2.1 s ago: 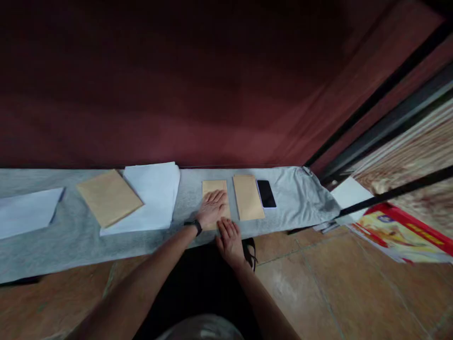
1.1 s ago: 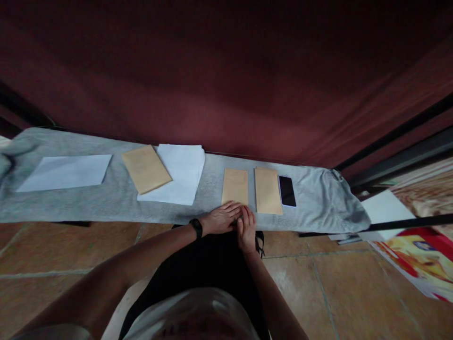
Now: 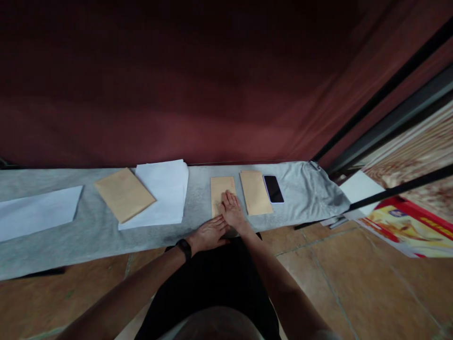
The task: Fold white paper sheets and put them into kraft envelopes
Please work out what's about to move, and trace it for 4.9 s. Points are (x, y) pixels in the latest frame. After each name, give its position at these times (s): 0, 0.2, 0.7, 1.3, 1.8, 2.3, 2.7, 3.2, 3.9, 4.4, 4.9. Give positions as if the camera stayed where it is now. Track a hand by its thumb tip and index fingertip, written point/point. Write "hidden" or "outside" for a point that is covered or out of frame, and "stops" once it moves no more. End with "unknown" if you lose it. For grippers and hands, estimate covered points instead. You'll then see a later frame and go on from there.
kraft envelope: (223, 197) (223, 197) (223, 197) (223, 197) (223, 197) (223, 197) (223, 197) (223, 197) (223, 198) (214, 194) (218, 202)
left hand: (229, 243)/(231, 228) (224, 241)/(228, 224) (215, 243)/(220, 224) (215, 243)/(220, 224) (215, 245)/(219, 224) (228, 214)/(228, 201) (236, 200)/(235, 189) (230, 218)/(233, 207) (227, 224)/(230, 216) (211, 209)/(210, 212) (217, 226)/(222, 235)
right hand: (221, 205)/(223, 194) (223, 203)/(228, 193) (225, 214)/(231, 201) (233, 236)/(233, 219) (225, 237)/(226, 220) (227, 237)/(229, 220) (227, 237)/(229, 219) (232, 233)/(229, 220) (239, 209)/(235, 211) (234, 210)/(230, 205) (226, 233)/(223, 220)

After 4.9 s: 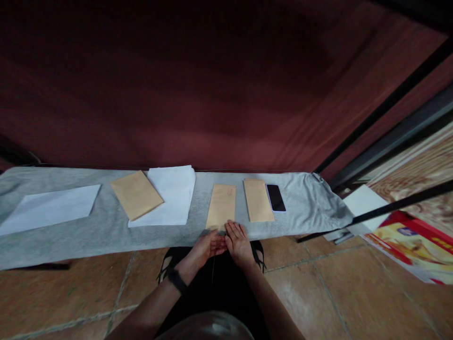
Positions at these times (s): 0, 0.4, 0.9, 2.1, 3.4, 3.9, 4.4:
kraft envelope: (222, 207) (223, 206) (223, 206) (223, 206) (222, 205) (239, 197) (223, 204)
left hand: (220, 230)/(224, 239) (231, 217)/(232, 208) (235, 209)/(236, 199) (213, 248)/(221, 227) (212, 217)/(210, 207) (225, 211)/(225, 207) (217, 216)/(210, 203)
right hand: (228, 238)/(225, 225) (226, 242)/(225, 227) (228, 240)/(223, 228) (231, 240)/(228, 227) (221, 237)/(226, 224) (241, 218)/(235, 217) (241, 226)/(238, 220)

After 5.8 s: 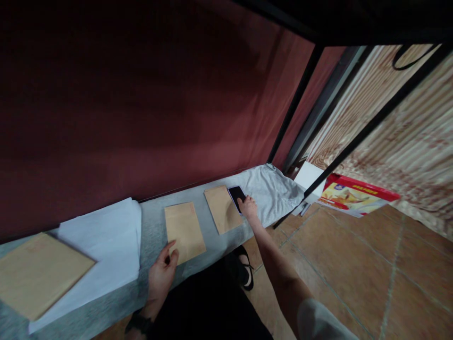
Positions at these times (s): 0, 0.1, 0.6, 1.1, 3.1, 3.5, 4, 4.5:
smartphone: (238, 198) (239, 198) (242, 198) (246, 198) stops
left hand: (176, 251)/(174, 244) (176, 251)/(174, 244) (176, 250)/(174, 244) (175, 250)/(174, 244) (176, 249)/(167, 239) (177, 250)/(171, 240) (187, 244)/(183, 233) (218, 224)/(217, 221)

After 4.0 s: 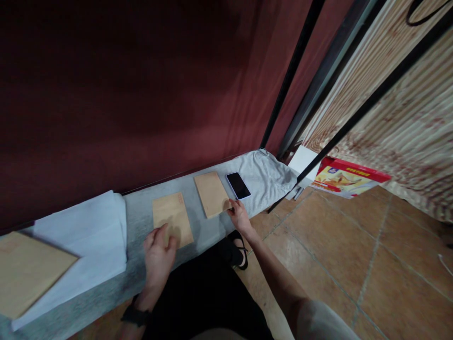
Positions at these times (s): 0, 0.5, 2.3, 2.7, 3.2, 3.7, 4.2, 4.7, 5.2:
kraft envelope: (172, 222) (172, 222) (172, 222) (172, 222) (173, 223) (174, 225) (172, 223) (174, 206) (190, 206)
left hand: (174, 235)/(170, 225) (207, 213)/(206, 211) (205, 209)/(208, 201) (202, 214)/(200, 205) unknown
right hand: (229, 211)/(228, 201) (231, 206)/(228, 201) (223, 200)/(224, 192) (210, 207)/(213, 194) (211, 208)/(214, 196) (199, 232)/(198, 220) (196, 243)/(193, 231) (194, 239)/(194, 239) (200, 228)/(205, 234)

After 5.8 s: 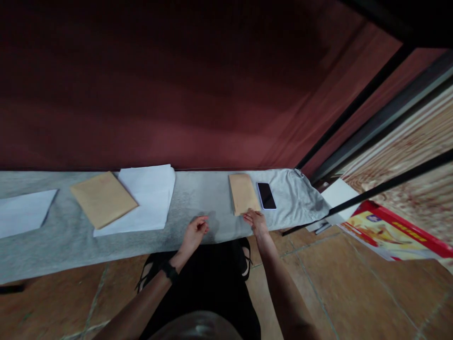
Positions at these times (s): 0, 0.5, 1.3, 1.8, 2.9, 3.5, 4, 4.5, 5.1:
white paper sheet: (144, 199) (144, 199) (144, 199) (143, 198) (203, 209) (200, 206) stops
left hand: (208, 223)/(209, 220) (191, 226)/(196, 222) (156, 228)/(161, 223) (148, 224)/(147, 230) (204, 241)/(211, 229) (202, 240)/(208, 225) (197, 234)/(207, 226) (200, 213)/(203, 202) (195, 202)/(190, 191)
right hand: (247, 207)/(251, 212) (246, 214)/(244, 218) (229, 223)/(227, 212) (228, 223)/(226, 213) (224, 220)/(223, 217) (222, 218)/(221, 209) (207, 218)/(206, 209) (205, 209)/(203, 200) (213, 201)/(216, 192)

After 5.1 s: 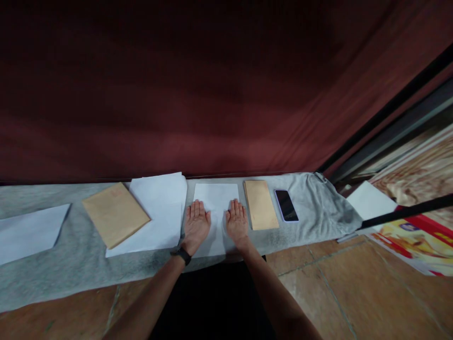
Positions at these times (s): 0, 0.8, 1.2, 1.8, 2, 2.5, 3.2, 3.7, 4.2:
left hand: (209, 214)/(203, 202) (212, 196)/(207, 187) (209, 211)/(205, 199) (210, 235)/(205, 220) (209, 241)/(202, 224) (205, 253)/(199, 235) (210, 261)/(204, 240) (216, 255)/(217, 237) (208, 253)/(202, 235)
right hand: (228, 213)/(232, 202) (222, 195)/(226, 186) (223, 200)/(227, 191) (222, 232)/(227, 217) (226, 236)/(231, 221) (236, 246)/(240, 230) (237, 253)/(240, 235) (221, 253)/(223, 235) (236, 251)/(239, 234)

